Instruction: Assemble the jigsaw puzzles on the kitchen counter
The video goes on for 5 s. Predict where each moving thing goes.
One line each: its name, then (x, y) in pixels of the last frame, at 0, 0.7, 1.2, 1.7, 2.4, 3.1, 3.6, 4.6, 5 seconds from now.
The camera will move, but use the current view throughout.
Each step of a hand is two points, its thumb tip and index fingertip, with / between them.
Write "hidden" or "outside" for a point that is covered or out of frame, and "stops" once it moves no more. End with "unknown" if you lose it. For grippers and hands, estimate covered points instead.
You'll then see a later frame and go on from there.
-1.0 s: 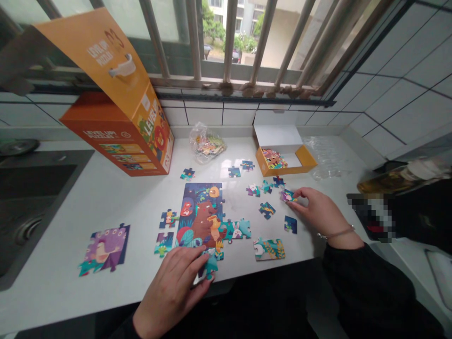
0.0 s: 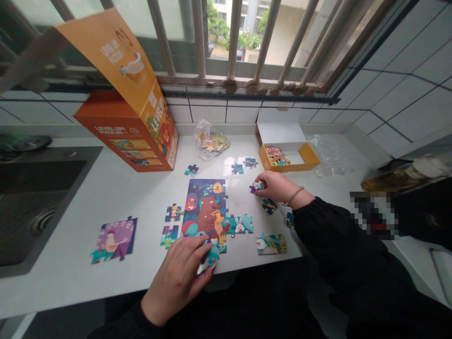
teal puzzle piece: (213, 255) (215, 264) (211, 260) (214, 248) (222, 250) (238, 241) (239, 236) (235, 247) (236, 247)
white and purple puzzle piece: (257, 187) (274, 226) (239, 249) (237, 242) (224, 241) (212, 249) (222, 255) (214, 248) (215, 248)
left hand: (208, 263)/(213, 246) (207, 275)/(215, 259) (209, 274)/(210, 248) (212, 261)/(213, 233) (228, 270)/(222, 235) (214, 243)/(207, 239) (224, 251)/(219, 247) (218, 243)/(208, 239) (218, 245)/(214, 239)
right hand: (257, 191)/(257, 185) (273, 226)/(273, 218) (241, 256)/(239, 238) (238, 247)/(238, 230) (226, 247)/(234, 249) (239, 237)/(239, 227) (229, 229)/(227, 223) (232, 235)/(241, 237) (231, 239)/(242, 235)

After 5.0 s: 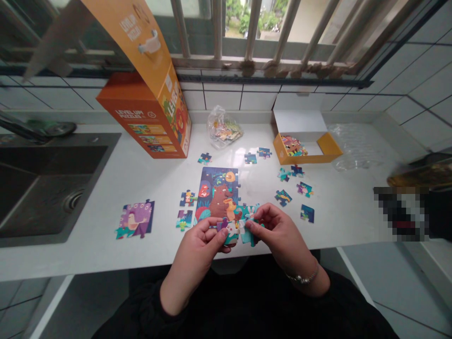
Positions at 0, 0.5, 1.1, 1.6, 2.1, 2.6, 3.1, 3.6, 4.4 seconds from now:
teal puzzle piece: (250, 233) (246, 233) (245, 234) (255, 253) (257, 250) (255, 253) (253, 252) (257, 248) (256, 246)
white and purple puzzle piece: (229, 232) (227, 229) (226, 232) (230, 253) (235, 250) (236, 250) (233, 252) (236, 247) (235, 243)
left hand: (233, 228)/(227, 224) (242, 232)/(230, 224) (240, 235)/(225, 226) (245, 258)/(239, 259) (249, 255)/(243, 246) (250, 252)/(246, 253) (249, 257)/(242, 244) (250, 256)/(240, 245) (249, 247)/(240, 239)
right hand: (246, 224)/(255, 222) (238, 228)/(249, 222) (237, 229)/(249, 225) (244, 257)/(253, 253) (248, 245)/(255, 242) (249, 244)/(255, 243) (243, 253)/(252, 247) (246, 249)/(255, 243) (249, 244)/(256, 238)

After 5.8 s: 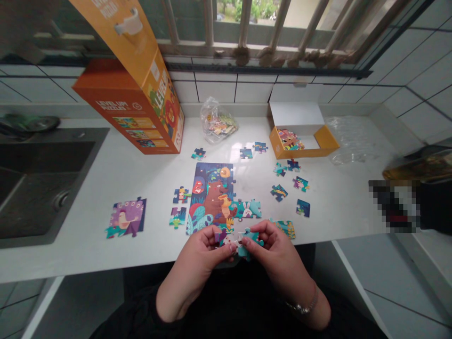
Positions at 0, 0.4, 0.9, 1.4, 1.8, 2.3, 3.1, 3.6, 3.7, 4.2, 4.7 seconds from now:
teal puzzle piece: (250, 243) (250, 243) (248, 240) (248, 240) (249, 242) (253, 239) (260, 175) (257, 178) stops
white and purple puzzle piece: (228, 240) (228, 240) (229, 238) (228, 238) (229, 239) (232, 240) (245, 172) stops
left hand: (242, 244)/(226, 242) (242, 246)/(225, 243) (242, 242)/(238, 235) (243, 243)/(238, 228) (246, 244)/(239, 233) (246, 245)/(234, 236) (248, 189)/(251, 183) (247, 186)/(249, 186) (247, 186)/(250, 185) (251, 188)/(254, 183) (252, 189)/(253, 184)
right hand: (242, 238)/(250, 233) (241, 240)/(250, 234) (240, 234)/(247, 231) (240, 236)/(249, 232) (240, 239)/(250, 235) (241, 239)/(253, 234) (255, 172)/(260, 172) (256, 169)/(259, 175) (256, 170)/(259, 174) (257, 172)/(256, 173) (255, 181)/(252, 182)

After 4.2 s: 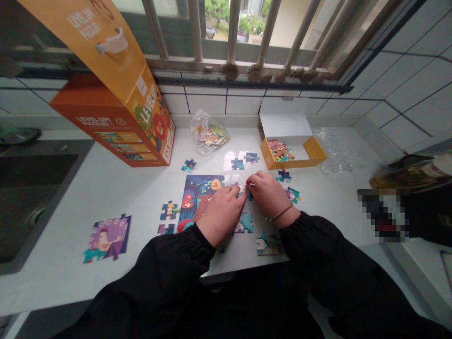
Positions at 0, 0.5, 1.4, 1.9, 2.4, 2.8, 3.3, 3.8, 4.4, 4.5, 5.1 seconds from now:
right hand: (249, 185)/(248, 186) (247, 195)/(244, 195) (245, 186)/(246, 185) (245, 187)/(245, 185) (247, 187)/(246, 186) (248, 186)/(247, 186) (248, 190)/(247, 185) (246, 184)/(245, 186) (246, 184)/(245, 184) (247, 184)/(246, 185) (245, 188)/(246, 187)

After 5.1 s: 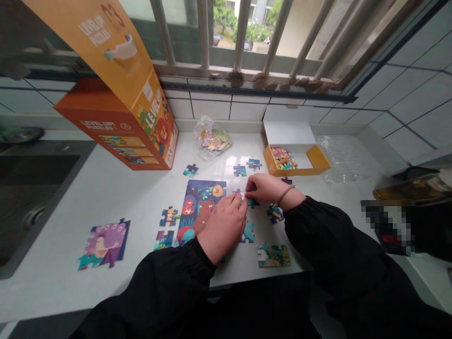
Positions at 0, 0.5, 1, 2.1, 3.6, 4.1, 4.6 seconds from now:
right hand: (247, 195)/(248, 194) (265, 190)/(264, 191) (262, 194)/(260, 196) (255, 203)/(247, 191) (283, 231)/(282, 230) (275, 259)/(272, 259) (274, 256)/(273, 251)

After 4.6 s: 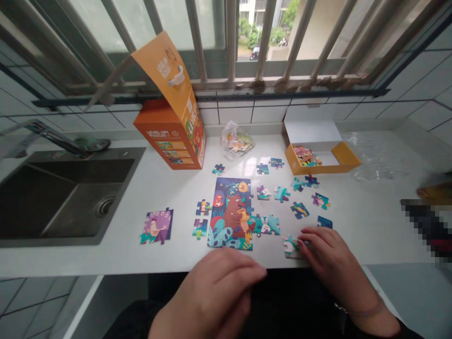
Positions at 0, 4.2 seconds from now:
green leafy puzzle section with white animal: (297, 247) (273, 251)
left hand: (237, 285)/(256, 272) (154, 245)/(156, 243)
right hand: (300, 244)/(299, 240) (281, 258)/(275, 247)

